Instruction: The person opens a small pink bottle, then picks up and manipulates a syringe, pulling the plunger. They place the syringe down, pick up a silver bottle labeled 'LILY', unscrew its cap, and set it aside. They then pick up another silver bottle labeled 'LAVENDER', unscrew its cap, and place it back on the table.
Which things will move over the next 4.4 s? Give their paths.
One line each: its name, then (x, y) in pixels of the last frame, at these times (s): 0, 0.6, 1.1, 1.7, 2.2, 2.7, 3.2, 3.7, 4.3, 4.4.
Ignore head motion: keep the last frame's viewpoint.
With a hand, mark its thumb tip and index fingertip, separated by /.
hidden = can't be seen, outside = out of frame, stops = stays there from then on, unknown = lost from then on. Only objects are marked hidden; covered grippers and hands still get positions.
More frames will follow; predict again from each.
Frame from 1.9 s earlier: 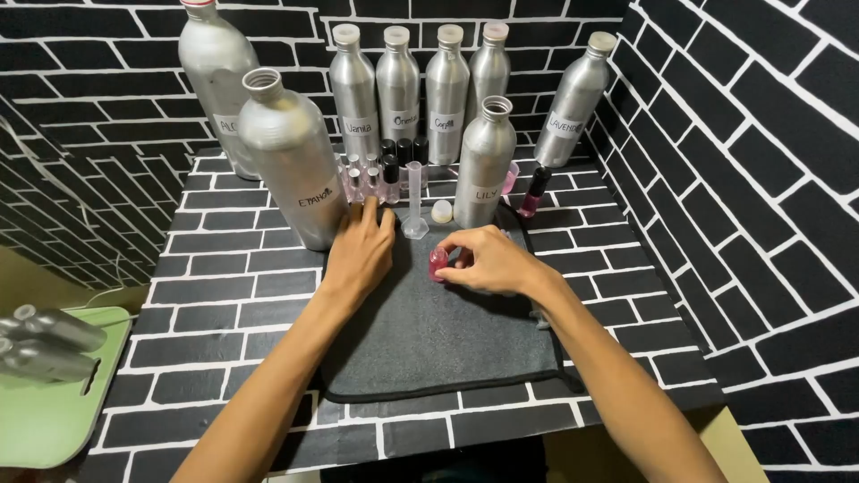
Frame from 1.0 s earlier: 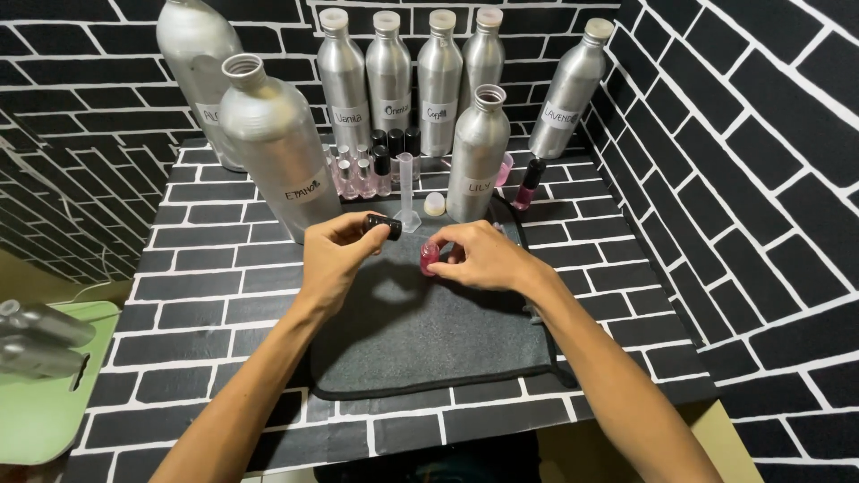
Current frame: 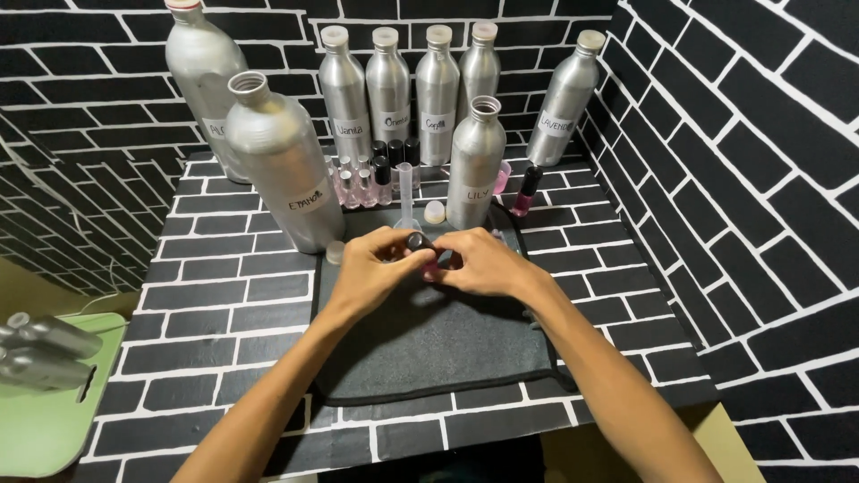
small pink perfume bottle: (432, 271) (431, 271) (430, 270) hidden hidden (431, 271) (428, 272) (425, 273) (456, 253) (455, 253)
left hand: (430, 255)/(424, 235) (443, 272)/(432, 218) (418, 251)/(422, 228) (443, 262)/(420, 217) (428, 269)/(425, 212) (429, 260)/(427, 234) (436, 258)/(419, 246) (427, 254)/(421, 235) (416, 266)/(417, 241) (417, 266)/(418, 242)
right hand: (430, 277)/(435, 264) (430, 277)/(440, 267) (430, 278)/(434, 269) (436, 280)/(439, 271) (435, 280)/(443, 274) (432, 278)/(434, 275) (437, 281)/(434, 277) (427, 281)/(424, 267) (450, 267)/(443, 244) (451, 269)/(444, 246)

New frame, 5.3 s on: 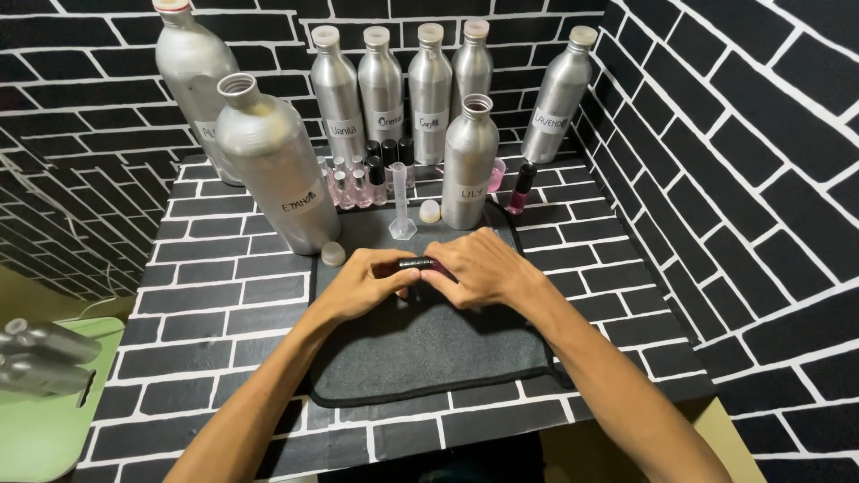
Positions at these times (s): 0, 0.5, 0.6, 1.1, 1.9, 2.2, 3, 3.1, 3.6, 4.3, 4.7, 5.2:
small pink perfume bottle: (438, 268) (453, 259) (459, 254) (453, 251) (467, 236) (465, 244) (473, 235) (468, 241) (465, 239) (462, 238) (442, 230) (435, 261)
black perfume bottle cap: (411, 264) (409, 261) (403, 254) (400, 259) (389, 273) (389, 273) (393, 279) (395, 277) (394, 279) (394, 278) (385, 246) (391, 237)
left hand: (421, 276)/(429, 263) (421, 269)/(427, 257) (416, 267)/(416, 252) (410, 267)/(412, 250) (399, 274)/(388, 273) (399, 277)/(388, 275) (403, 281)/(384, 286) (401, 281)/(384, 289) (402, 283)/(382, 291) (402, 283)/(387, 289) (397, 244)/(386, 236) (398, 240)/(388, 226)
right hand: (426, 279)/(440, 267) (433, 278)/(464, 262) (446, 272)/(469, 258) (439, 262)/(446, 244) (442, 240)/(429, 208) (459, 229)/(435, 188) (458, 242)/(440, 215) (456, 249)/(435, 224) (455, 246)/(436, 220) (454, 242)/(432, 214) (432, 245)/(437, 203) (433, 258)/(417, 239)

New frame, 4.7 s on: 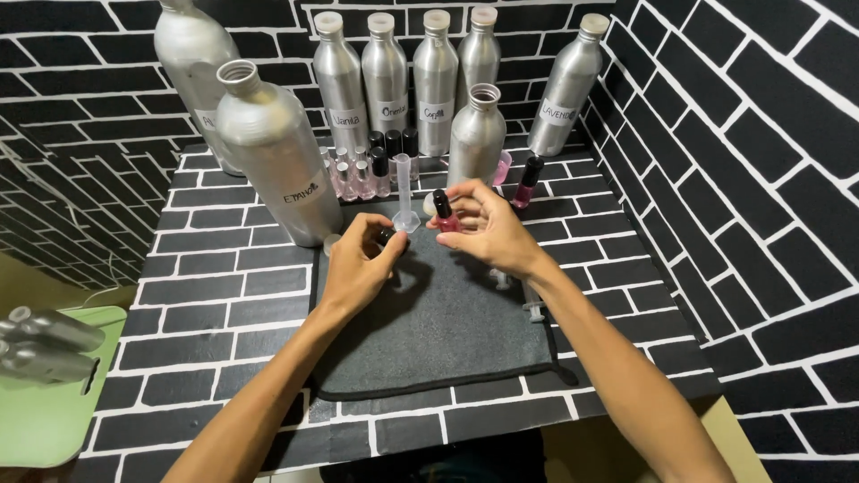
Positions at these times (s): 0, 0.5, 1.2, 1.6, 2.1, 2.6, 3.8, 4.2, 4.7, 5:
small pink perfume bottle: (448, 223) (441, 255) (432, 275) (428, 270) (427, 276) (439, 248) (444, 254) (497, 225) (552, 199) (542, 198)
black perfume bottle cap: (389, 239) (395, 229) (415, 235) (416, 230) (419, 241) (438, 219) (445, 222) (495, 203) (562, 176) (551, 175)
left hand: (402, 237)/(390, 229) (402, 233)/(393, 219) (419, 257)/(410, 214) (435, 297)/(408, 205) (427, 304)/(419, 221) (414, 270)/(416, 255) stops
right hand: (438, 238)/(443, 196) (438, 251)/(422, 232) (436, 271)/(422, 222) (435, 268)/(421, 200) (433, 272)/(418, 203) (438, 254)/(431, 225) (442, 256)/(439, 225) (488, 233)/(499, 206) (549, 204)/(561, 182) (538, 201)/(548, 182)

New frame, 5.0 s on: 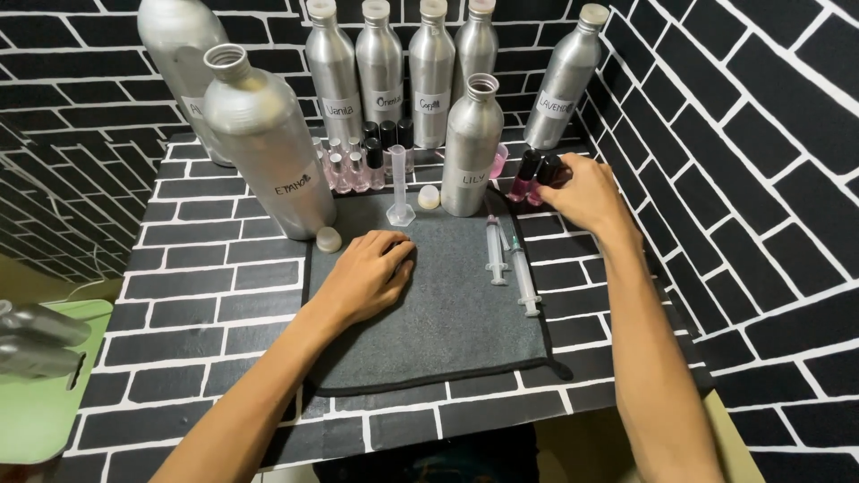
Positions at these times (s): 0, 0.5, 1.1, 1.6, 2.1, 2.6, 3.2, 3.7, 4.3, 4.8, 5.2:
clear syringe with pink tip and tube: (495, 250) (495, 250) (495, 250) (495, 250) (495, 250) (491, 268) (481, 268) (487, 238) (408, 278) (406, 275) (395, 248)
left hand: (409, 266)/(411, 249) (409, 266)/(412, 249) (410, 266)/(412, 249) (409, 263)/(404, 246) (412, 263)/(412, 236) (413, 263)/(410, 232) (413, 264)/(410, 234) (413, 264)/(409, 234) (417, 254)/(417, 263) (415, 272)/(413, 261) (406, 256)/(403, 228)
right hand: (534, 195)/(544, 176) (533, 193)/(545, 172) (521, 200)/(535, 188) (498, 229)/(507, 226) (479, 271)/(483, 268) (480, 291)/(485, 281) (481, 291)/(475, 268) (495, 243)/(480, 221) (408, 315)/(410, 288) (405, 320)/(412, 296) (447, 297)/(462, 281)

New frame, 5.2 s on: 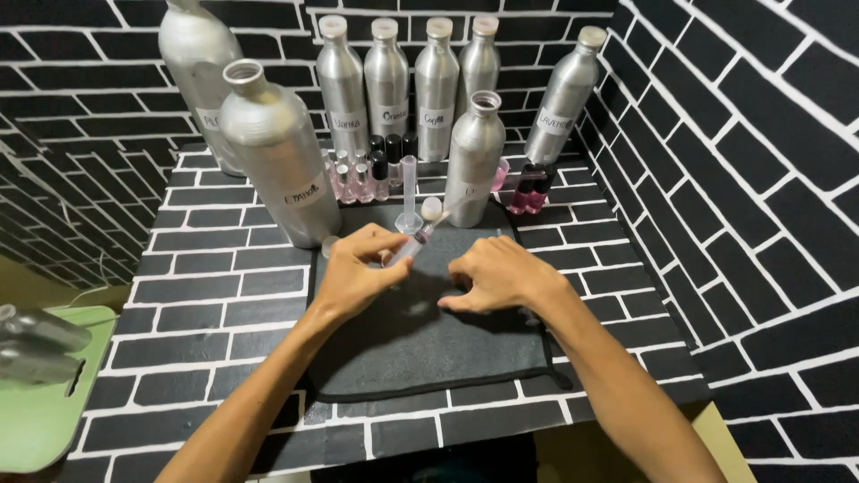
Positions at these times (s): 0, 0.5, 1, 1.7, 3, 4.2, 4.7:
clear syringe with pink tip and tube: (405, 252) (410, 245) (433, 237) (434, 236) (436, 234) (429, 272) (431, 272)
left hand: (410, 264)/(408, 237) (419, 261)/(415, 232) (421, 267)/(423, 271) (421, 266)/(406, 288) (421, 273)/(406, 285) (430, 326)/(400, 320) (430, 339)/(395, 323)
right hand: (449, 305)/(464, 290) (422, 240)/(419, 227) (455, 209)/(445, 202) (437, 218)/(436, 211) (447, 207)/(448, 190) (421, 258)/(420, 231) (426, 252)/(425, 228)

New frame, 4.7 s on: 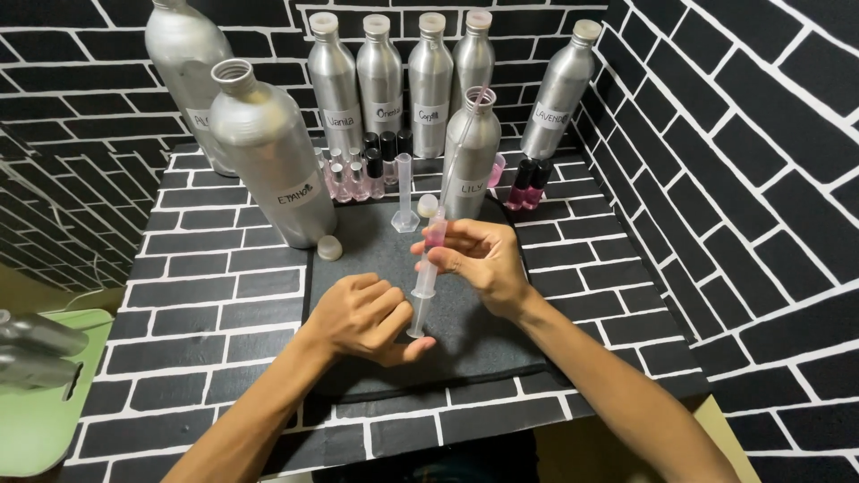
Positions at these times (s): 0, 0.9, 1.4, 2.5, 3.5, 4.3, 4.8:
clear syringe with pink tip and tube: (428, 272) (434, 272) (418, 259) (383, 169) (406, 169) (405, 143) (394, 107)
left hand: (429, 340)/(392, 325) (424, 351)/(401, 321) (396, 338)/(383, 311) (375, 199)/(363, 146) (399, 189)/(386, 141) (406, 152)/(391, 112) (383, 113)/(383, 81)
right hand: (423, 253)/(421, 229) (447, 239)/(437, 219) (446, 222)/(430, 215) (426, 135)/(415, 146) (438, 139)/(421, 145) (448, 117)/(423, 117) (443, 95)/(400, 96)

